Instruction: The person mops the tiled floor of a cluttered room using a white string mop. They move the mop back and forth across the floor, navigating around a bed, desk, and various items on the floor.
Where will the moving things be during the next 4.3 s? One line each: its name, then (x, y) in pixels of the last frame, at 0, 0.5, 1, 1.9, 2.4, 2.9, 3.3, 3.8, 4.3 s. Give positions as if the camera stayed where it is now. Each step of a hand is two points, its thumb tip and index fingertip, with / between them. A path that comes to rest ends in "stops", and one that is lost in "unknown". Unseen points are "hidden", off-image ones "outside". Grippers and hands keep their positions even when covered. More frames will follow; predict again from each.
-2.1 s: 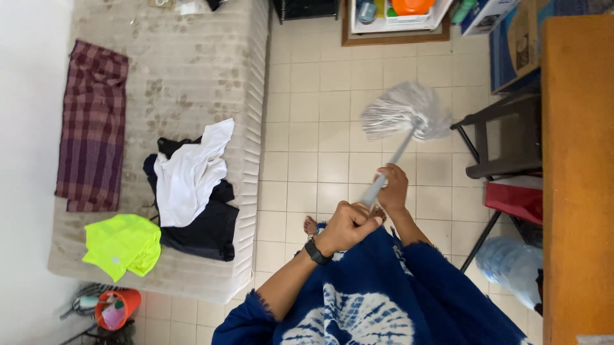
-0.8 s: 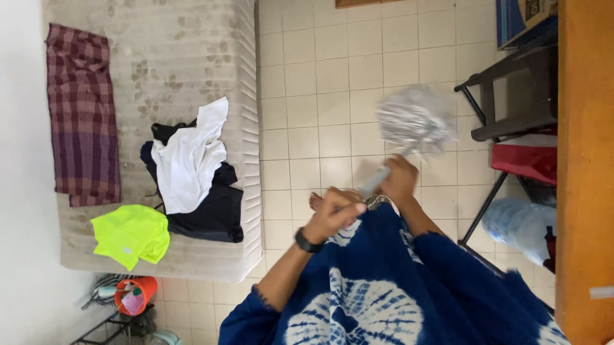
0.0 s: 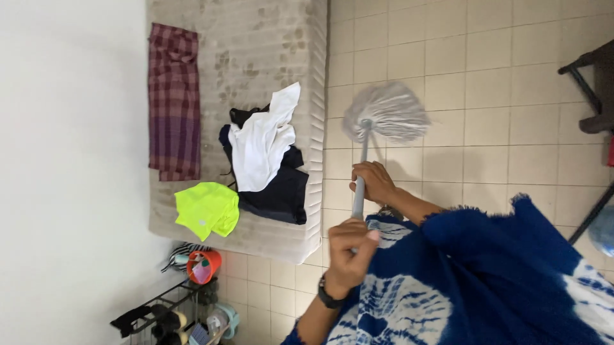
white string mop with grey handle: (366, 127) (455, 182) outside (373, 239) (568, 264) (421, 272) (377, 253) (556, 264) (442, 228)
left hand: (377, 230)/(365, 258) outside outside outside outside outside outside outside outside
right hand: (352, 184)/(355, 182) (413, 216)/(417, 216) (508, 238)/(511, 239) (370, 258)/(370, 252) (466, 265)/(469, 256) (376, 285)/(390, 295) (375, 283)/(385, 292) (460, 265)/(467, 284) (399, 260)/(407, 271)

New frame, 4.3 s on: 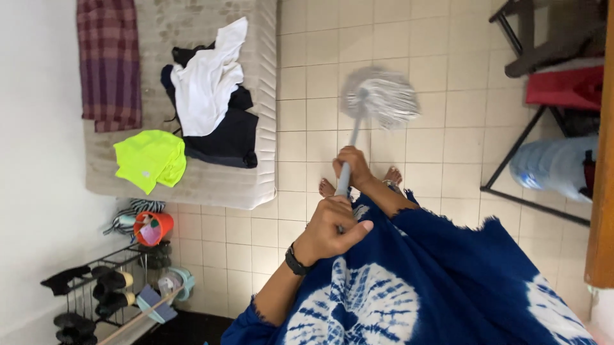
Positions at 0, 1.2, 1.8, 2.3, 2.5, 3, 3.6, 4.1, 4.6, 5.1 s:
white string mop with grey handle: (363, 99) (436, 30) (312, 66) (432, 94) (462, 143) (305, 204) (393, 247) (485, 227) (357, 293) (482, 224)
left hand: (374, 221)/(342, 243) (412, 155)/(392, 177) (455, 179)/(434, 196) (502, 275)/(446, 265) (427, 266)/(395, 266) (332, 340)/outside outside outside outside outside
right hand: (334, 162)/(342, 170) (387, 111)/(391, 118) (353, 142)/(359, 147) (412, 164)/(410, 161) (414, 188)/(414, 193) (313, 234)/(314, 242) (382, 255)/(383, 266) (421, 244)/(424, 248) (381, 287)/(389, 297) (427, 242)/(430, 246)

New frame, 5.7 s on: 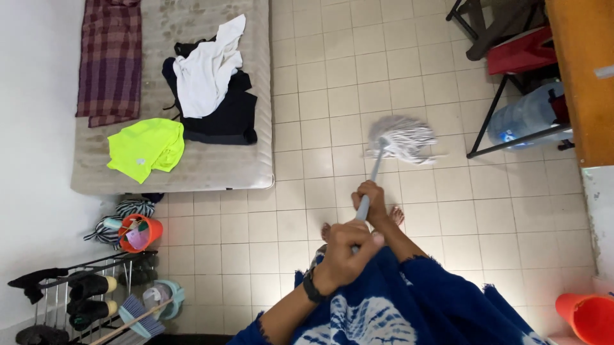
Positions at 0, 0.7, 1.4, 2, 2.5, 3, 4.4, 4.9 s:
white string mop with grey handle: (384, 144) (433, 155) (310, 172) (452, 182) (344, 194) (432, 207) (487, 271) (458, 320)
left hand: (383, 233)/(363, 260) (417, 252)/(397, 269) (401, 251)/(389, 285) (402, 251)/(383, 279) (412, 290)/(400, 330) (493, 334)/outside outside outside
right hand: (357, 194)/(364, 204) (395, 200)/(398, 211) (327, 216)/(337, 223) (390, 216)/(394, 227) (337, 244)/(349, 250) (407, 251)/(420, 266) (445, 309)/(454, 325) outside

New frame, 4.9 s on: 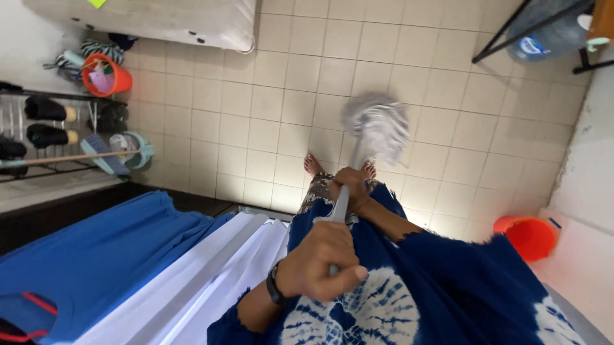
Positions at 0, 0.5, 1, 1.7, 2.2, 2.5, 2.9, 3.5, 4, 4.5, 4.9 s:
white string mop with grey handle: (363, 128) (297, 125) (267, 94) (383, 80) (386, 119) (340, 123) (349, 111) (189, 88) (176, 87) (235, 78) (345, 138)
left hand: (367, 266)/(339, 283) (376, 256)/(346, 274) (302, 207)/(275, 232) (339, 192)/(310, 207) (374, 259)/(342, 272) (420, 263)/(379, 279) (352, 211)/(332, 246) (209, 115)/(224, 158) (190, 77)/(206, 79) (276, 35)/(315, 41) (408, 26)/(451, 3)
right hand: (333, 183)/(340, 192) (308, 182)/(315, 191) (279, 151)/(292, 161) (347, 142)/(354, 150) (337, 178)/(346, 188) (333, 184)/(339, 194) (330, 155)/(343, 166) (250, 128)/(262, 129) (239, 71)/(251, 106) (293, 88)/(297, 73) (390, 117)/(384, 99)

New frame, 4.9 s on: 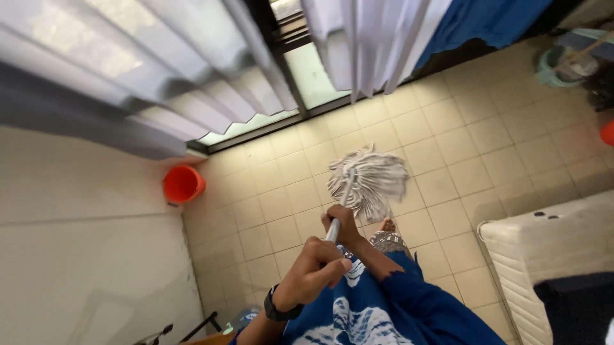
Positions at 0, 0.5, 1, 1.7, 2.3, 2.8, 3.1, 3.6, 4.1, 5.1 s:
white string mop with grey handle: (352, 175) (364, 135) (392, 81) (345, 83) (326, 100) (206, 137) (270, 115) (318, 122) (250, 179) (350, 205)
left hand: (355, 261)/(334, 288) (375, 237)/(372, 256) (384, 153)/(392, 180) (450, 104)/(436, 142) (333, 159)/(332, 195) (284, 190)/(278, 216) (271, 200)/(259, 218) (272, 194)/(267, 226) (341, 262)/(332, 281) (401, 329)/outside
right hand: (324, 213)/(336, 224) (349, 189)/(360, 194) (360, 151)/(362, 156) (356, 150)/(355, 151) (328, 168)/(329, 168) (268, 189)/(266, 190) (301, 176)/(303, 175) (314, 181)/(315, 181) (291, 227)/(301, 229) (350, 256)/(355, 261)

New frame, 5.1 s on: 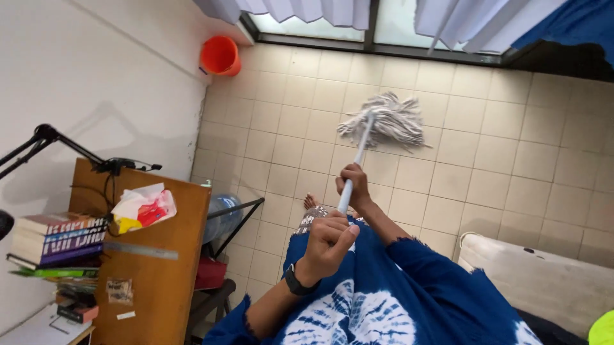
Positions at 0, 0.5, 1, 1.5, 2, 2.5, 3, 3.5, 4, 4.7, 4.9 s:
white string mop with grey handle: (371, 117) (264, 146) (359, 166) (276, 167) (376, 189) (456, 214) (277, 163) (410, 152) (339, 115) (340, 62) (420, 51)
left hand: (359, 221)/(339, 259) (303, 251)/(291, 261) (285, 250)/(260, 255) (169, 308)/(202, 309) (355, 342)/(344, 342) (386, 316)/(365, 324) (314, 279)/(311, 285) (329, 244)/(326, 249) (291, 224)/(287, 234) (347, 171)/(345, 179) (377, 112)/(384, 128)
right hand: (341, 178)/(344, 184) (283, 201)/(290, 194) (330, 203)/(332, 210) (259, 218)/(263, 224) (341, 223)/(347, 234) (381, 231)/(383, 240) (290, 207)/(301, 212) (365, 191)/(368, 192) (321, 164)/(323, 168) (335, 128)/(337, 128) (386, 111)/(390, 116)

